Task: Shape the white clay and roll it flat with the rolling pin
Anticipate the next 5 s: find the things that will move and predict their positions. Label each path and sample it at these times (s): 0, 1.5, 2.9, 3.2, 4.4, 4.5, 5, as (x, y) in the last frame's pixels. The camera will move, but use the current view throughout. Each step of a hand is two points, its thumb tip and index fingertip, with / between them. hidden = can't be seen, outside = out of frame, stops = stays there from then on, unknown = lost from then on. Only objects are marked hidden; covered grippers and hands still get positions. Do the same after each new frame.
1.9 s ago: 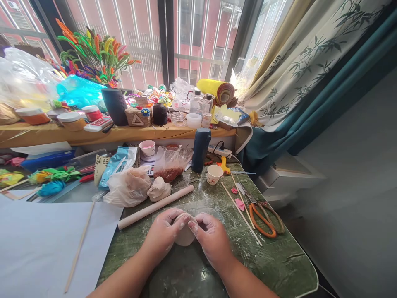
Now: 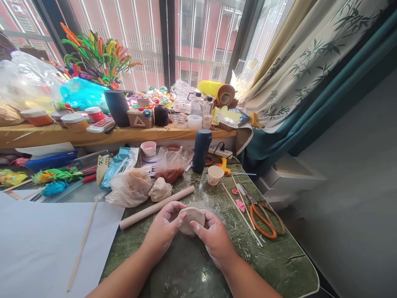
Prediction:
left hand: (188, 212)/(186, 209) (179, 217)/(185, 207) (182, 210)/(185, 209) (185, 214)/(188, 210) (186, 217)/(189, 212) stops
right hand: (193, 222)/(191, 217) (194, 227)/(195, 232) (199, 224)/(199, 228) (196, 226)/(195, 226) (193, 230)/(192, 223) (193, 230)/(192, 227) (198, 224)/(195, 222)

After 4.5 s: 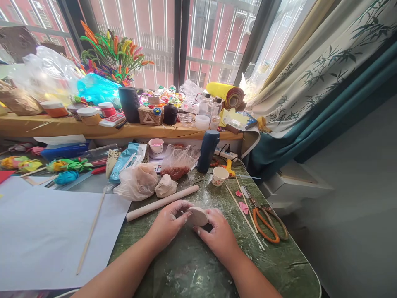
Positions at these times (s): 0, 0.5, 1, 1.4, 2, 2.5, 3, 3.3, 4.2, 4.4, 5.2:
flat white clay disc: (197, 217) (200, 215) (198, 215) (197, 218) (194, 216) (191, 219) (192, 223) (192, 223) (192, 217) (190, 223) (194, 217)
left hand: (191, 213)/(194, 209) (193, 214)/(195, 209) (192, 216)/(194, 206) (190, 216)/(195, 211) (198, 229)/(197, 211) (200, 226)/(194, 215) (200, 226)/(197, 217) (200, 224)/(197, 215) (198, 218)/(195, 212) (196, 225)/(195, 218) (186, 203)/(187, 202)
right hand: (197, 227)/(195, 224) (202, 221)/(199, 219) (202, 220)/(200, 222) (198, 226)/(198, 225) (201, 223)/(200, 213) (201, 224)/(203, 233) (201, 224)/(204, 233) (201, 224)/(203, 232) (197, 226)/(201, 233) (198, 228)/(201, 236) (201, 222)/(198, 221)

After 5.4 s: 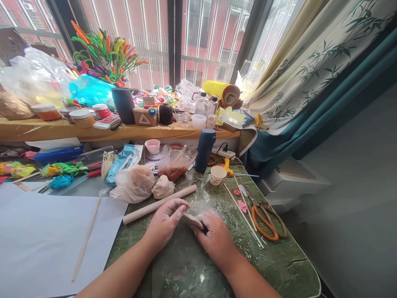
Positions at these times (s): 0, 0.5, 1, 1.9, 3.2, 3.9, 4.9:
flat white clay disc: (193, 221) (196, 219) (196, 213) (195, 216) (199, 221) (196, 228) (197, 230)
left hand: (185, 206)/(187, 207) (189, 213)/(189, 209) (186, 208)/(188, 206) (187, 211)/(190, 208) (194, 221)/(192, 211) (180, 199)/(183, 203) (196, 261)/(201, 216)
right hand: (195, 225)/(196, 228) (196, 224)/(194, 222) (202, 218)/(199, 219) (202, 221)/(198, 221) (205, 212)/(196, 210) (209, 254)/(203, 226) (199, 252)/(200, 217)

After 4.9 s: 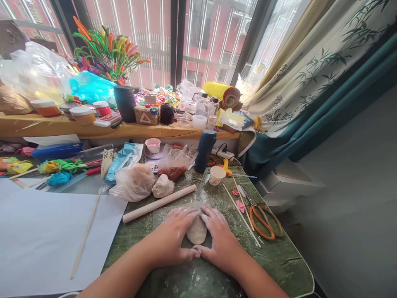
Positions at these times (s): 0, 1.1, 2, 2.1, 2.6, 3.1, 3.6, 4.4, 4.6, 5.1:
flat white clay disc: (196, 229) (194, 215) (193, 216) (193, 216) (190, 215) (195, 229) (190, 221) (210, 195) (214, 194) (193, 213)
left hand: (195, 259)/(201, 215) (192, 267)/(191, 201) (191, 263)/(191, 203) (191, 261)/(190, 202) (189, 259)/(187, 203) (187, 261)/(193, 209) (184, 260)/(189, 203) (185, 260)/(189, 202) (185, 259)/(190, 205) (197, 241)/(191, 198)
right hand: (198, 250)/(199, 216) (189, 224)/(197, 200) (187, 230)/(193, 203) (187, 231)/(192, 202) (186, 226)/(191, 202) (191, 246)/(187, 216) (183, 228)/(189, 212) (209, 189)/(203, 185) (226, 183)/(207, 183) (209, 203)/(182, 196)

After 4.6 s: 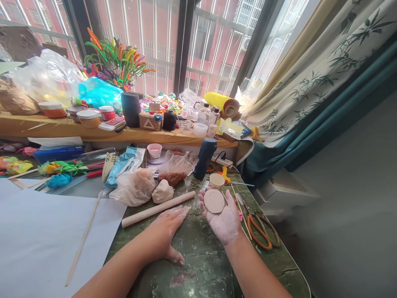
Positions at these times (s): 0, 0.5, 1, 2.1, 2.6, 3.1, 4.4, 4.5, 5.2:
flat white clay disc: (214, 201) (193, 218) (169, 218) (165, 210) (163, 208) (162, 206) (168, 212) stops
left hand: (184, 267)/(190, 211) (197, 247)/(192, 204) (158, 199)/(179, 195) (150, 193)/(171, 186) (143, 191)/(173, 185) (148, 190)/(169, 184) (160, 193)/(177, 192) (162, 193)/(178, 192) (164, 193)/(180, 193)
right hand: (226, 190)/(208, 189) (210, 210)/(183, 202) (196, 243)/(199, 215) (202, 222)/(197, 208) (207, 186)/(207, 181) (203, 202)/(208, 212) outside/(185, 254) (194, 290)/(190, 236) (201, 260)/(206, 223)

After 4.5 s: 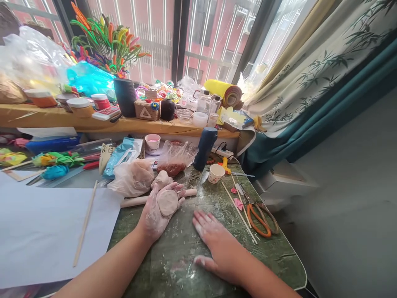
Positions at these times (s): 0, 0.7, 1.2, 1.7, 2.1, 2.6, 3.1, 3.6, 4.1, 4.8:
right hand: (192, 275)/(188, 226) (199, 248)/(205, 213) (177, 250)/(186, 208) (171, 256)/(179, 210) (195, 250)/(199, 213) (191, 279)/(191, 227) (210, 177)/(214, 176) (208, 178)/(209, 172) (207, 174)/(211, 182) outside/(164, 257)

